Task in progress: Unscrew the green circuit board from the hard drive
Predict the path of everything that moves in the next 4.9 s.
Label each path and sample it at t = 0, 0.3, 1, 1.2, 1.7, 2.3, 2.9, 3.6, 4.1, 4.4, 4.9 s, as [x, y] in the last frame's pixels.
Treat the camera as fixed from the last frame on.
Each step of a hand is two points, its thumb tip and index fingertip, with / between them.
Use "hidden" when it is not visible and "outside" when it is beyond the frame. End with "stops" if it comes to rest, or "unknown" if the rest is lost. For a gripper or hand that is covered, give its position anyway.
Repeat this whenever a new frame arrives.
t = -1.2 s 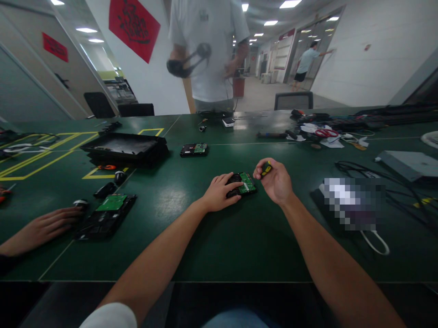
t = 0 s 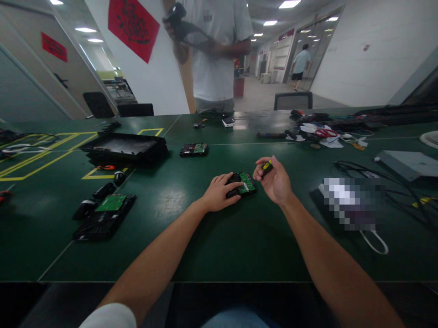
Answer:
right hand: [274, 155]/[261, 163] [268, 159]/[263, 166] [268, 160]/[262, 166] [266, 161]/[263, 166] [267, 161]/[263, 167] [268, 160]/[261, 166] [271, 158]/[261, 166] [272, 157]/[263, 166] [275, 157]/[262, 162] [272, 158]/[264, 165] [275, 158]/[264, 164]

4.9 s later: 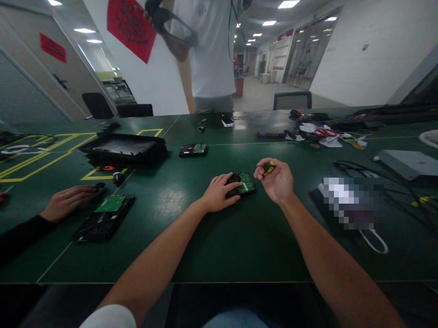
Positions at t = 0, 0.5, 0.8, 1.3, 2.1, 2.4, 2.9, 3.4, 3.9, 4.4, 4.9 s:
black and yellow screwdriver: [266, 169] [262, 170] [260, 168] [260, 164] stops
right hand: [275, 157]/[263, 164] [267, 159]/[265, 159] [260, 166]/[260, 159] [258, 168]/[260, 155] [256, 169]/[260, 156] [258, 169]/[262, 153] [258, 169]/[263, 155] stops

